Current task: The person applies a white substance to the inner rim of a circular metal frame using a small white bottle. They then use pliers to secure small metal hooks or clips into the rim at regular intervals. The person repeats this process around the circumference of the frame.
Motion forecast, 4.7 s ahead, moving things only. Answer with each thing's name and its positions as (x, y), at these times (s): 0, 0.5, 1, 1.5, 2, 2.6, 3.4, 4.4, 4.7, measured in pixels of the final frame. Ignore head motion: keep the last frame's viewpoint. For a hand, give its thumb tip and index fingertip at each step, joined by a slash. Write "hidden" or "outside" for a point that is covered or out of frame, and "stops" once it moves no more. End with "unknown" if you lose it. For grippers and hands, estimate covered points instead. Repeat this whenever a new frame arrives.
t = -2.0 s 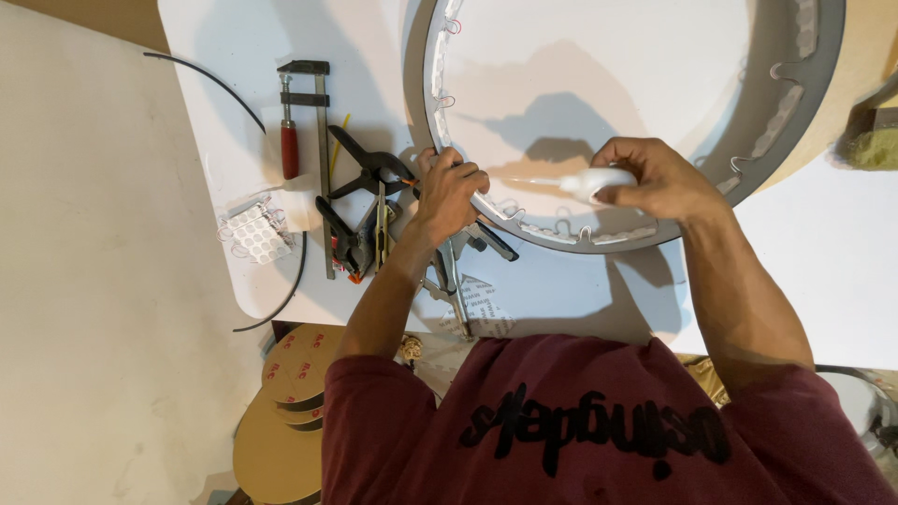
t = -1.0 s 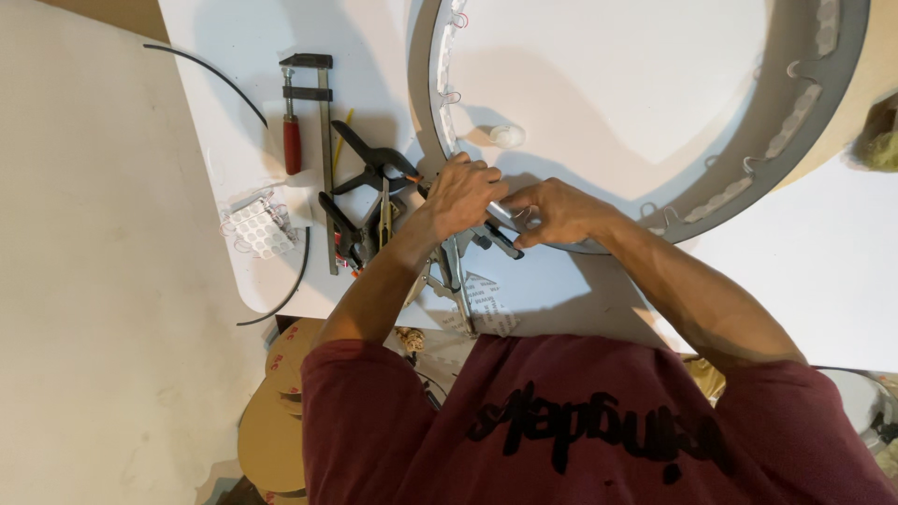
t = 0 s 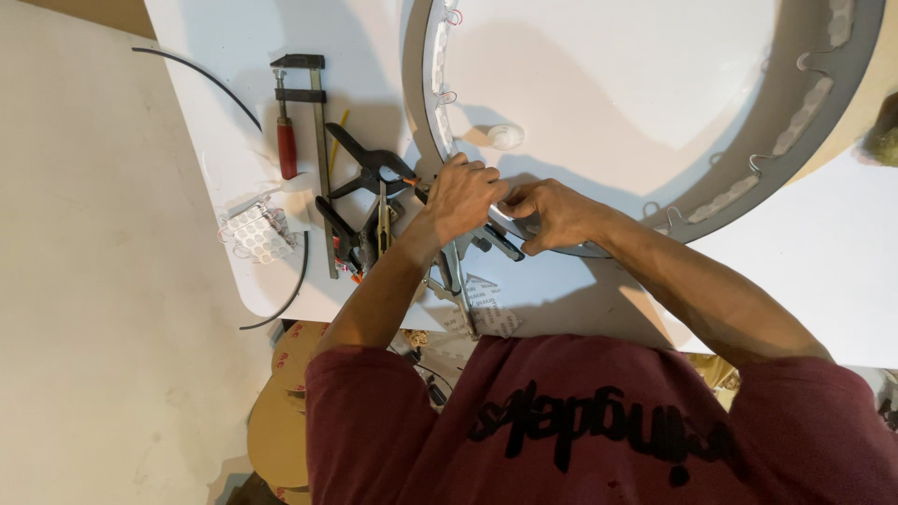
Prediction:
left hand: (491, 202)/(488, 198) (491, 193)/(486, 199) (483, 204)/(484, 197) (492, 192)/(484, 200) (483, 198)/(481, 200) (474, 202)/(492, 187) stops
right hand: (525, 249)/(497, 220) (512, 238)/(501, 215) (496, 155)/(492, 134) (563, 175)/(570, 171) (566, 202)/(567, 194) (544, 208)/(541, 201) (538, 205)/(535, 198) (542, 208)/(544, 207) (532, 209)/(534, 208)

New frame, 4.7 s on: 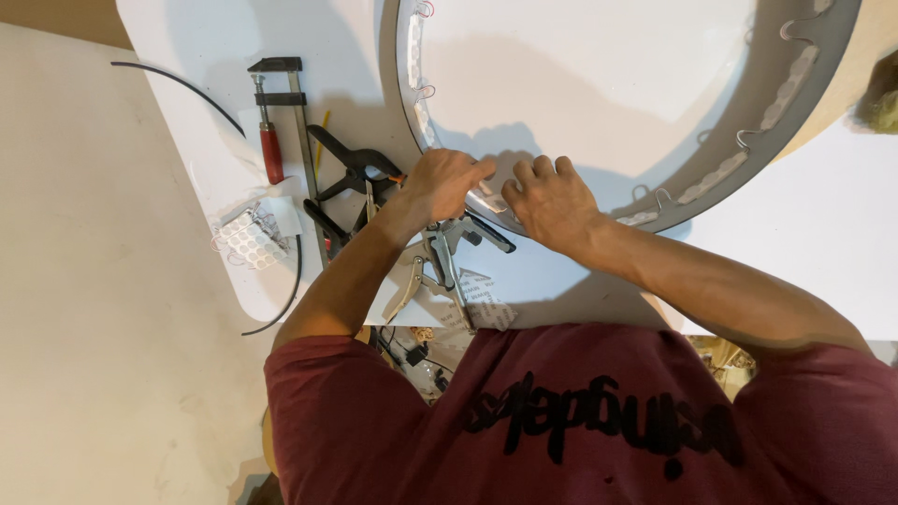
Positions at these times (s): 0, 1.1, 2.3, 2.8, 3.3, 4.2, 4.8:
small white glue bottle: hidden hidden (499, 133) (498, 125) (498, 125) (498, 125) (507, 103)
gray circular metal frame: (629, 76) (627, 77) (632, 74) (631, 74) (634, 62) (654, 76) (656, 68)
left hand: (464, 193)/(481, 176) (462, 194)/(484, 176) (484, 205)/(488, 191) (493, 200)/(490, 188) (486, 209)/(492, 186) (491, 209)/(500, 186) (497, 209)/(509, 203)
right hand: (522, 199)/(524, 198) (532, 201)/(538, 201) (509, 154)/(506, 111) (506, 248)/(488, 207) (508, 241)/(495, 212) (524, 220)/(517, 206) (502, 130)/(514, 68)

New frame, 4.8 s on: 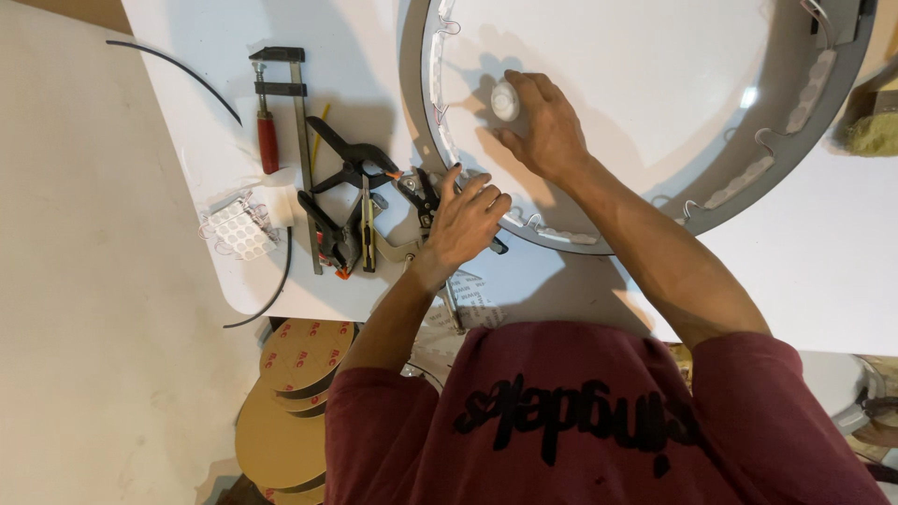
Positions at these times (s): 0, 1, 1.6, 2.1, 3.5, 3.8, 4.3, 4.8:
small white glue bottle: (505, 100) (554, 183) (547, 187) (556, 193) (546, 184) (544, 185) (528, 130) (493, 123)
gray circular metal frame: (645, 83) (625, 75) stops
left hand: (487, 210)/(500, 205) (454, 171)/(445, 159) (455, 168)/(449, 157) (457, 164)/(450, 154) (458, 166)/(451, 158) (460, 165)/(450, 159) (455, 191)/(473, 177) (473, 188)/(467, 180)
right hand: (496, 133)/(511, 74) (561, 186)/(543, 169) (554, 189)/(537, 175) (560, 195)/(543, 180) (545, 192)/(528, 173) (543, 191)/(525, 173) (520, 151)/(514, 111) (495, 181)/(509, 159)

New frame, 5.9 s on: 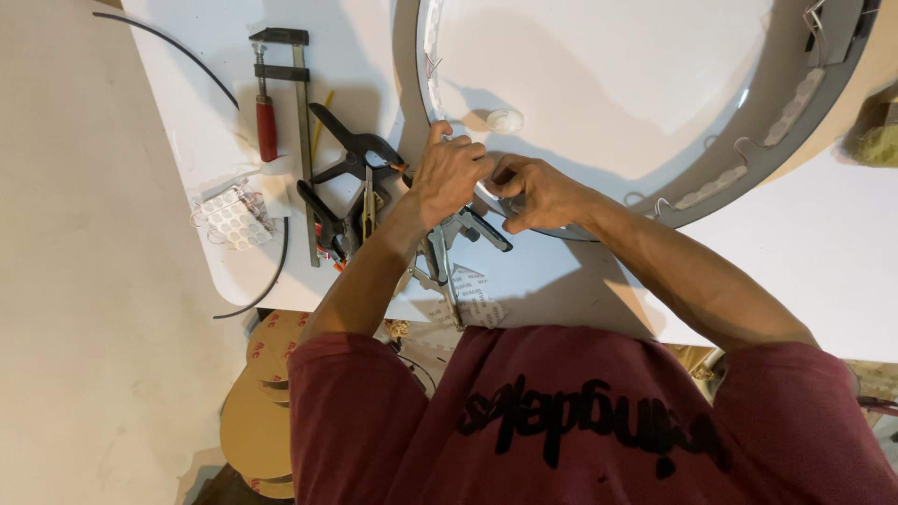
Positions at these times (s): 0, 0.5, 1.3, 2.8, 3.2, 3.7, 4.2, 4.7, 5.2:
gray circular metal frame: (647, 76) (650, 71) (651, 68) (650, 55) (653, 59) (652, 58) stops
left hand: (478, 171)/(475, 174) (492, 161)/(481, 174) (488, 164)/(479, 175) (496, 193)/(483, 175) (494, 198)/(483, 180) (492, 199)/(483, 175) (493, 186)/(482, 172) (493, 184)/(476, 178) (494, 196)/(481, 173)

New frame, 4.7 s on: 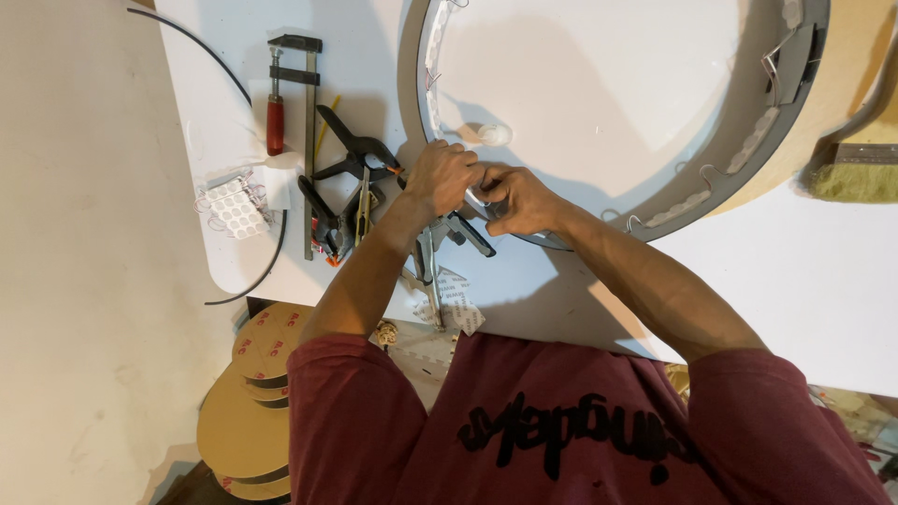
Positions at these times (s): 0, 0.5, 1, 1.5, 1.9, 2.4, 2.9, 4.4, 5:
small white glue bottle: (494, 135) (494, 135) (494, 135) (494, 135) (494, 135) (494, 135) (494, 135) (560, 205) (531, 210)
gray circular metal frame: (623, 83) (622, 82) (622, 82) (622, 80) (620, 86) (623, 87) (640, 97) (635, 104) (634, 109)
left hand: (479, 191)/(463, 184) (479, 203)/(468, 181) (480, 204)/(468, 181) (481, 200)/(466, 180) (475, 178)/(463, 180) (473, 193)/(471, 185) (487, 196)/(486, 195) (473, 178)/(468, 180) (472, 179)/(469, 181)
right hand: (488, 229)/(475, 209) (487, 230)/(475, 208) (487, 230)/(475, 208) (488, 230)/(474, 208) (482, 237)/(466, 197) (567, 263)/(546, 214) (515, 255)/(504, 218) (573, 216)/(562, 197) (546, 224)/(537, 207)

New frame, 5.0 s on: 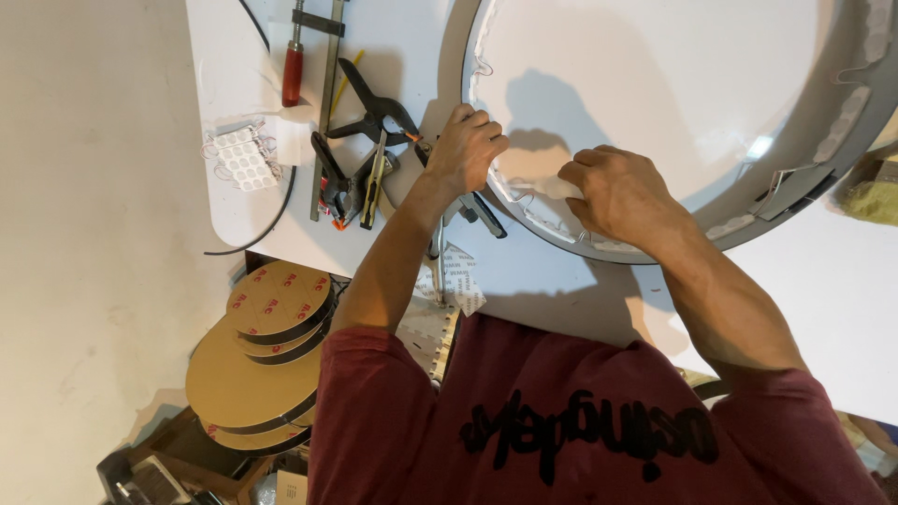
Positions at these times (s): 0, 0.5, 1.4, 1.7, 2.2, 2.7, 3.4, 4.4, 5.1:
small white glue bottle: (561, 187) (562, 198) (557, 206) (579, 198) (543, 125) (529, 129) stops
left hand: (498, 150)/(495, 151) (498, 152)/(495, 152) (495, 149)/(493, 152) (496, 151)/(493, 156) (508, 187)/(494, 181) (518, 192)/(495, 179) (512, 165)/(500, 176) (506, 176)/(500, 176) (514, 179)/(500, 174)
right hand: (574, 204)/(567, 184) (580, 214)/(573, 196) (572, 222)/(573, 205) (586, 217)/(583, 193) (531, 140)/(541, 111) (498, 234)/(506, 195) (516, 224)/(504, 194) (516, 222)/(508, 199) (514, 220)/(508, 205)

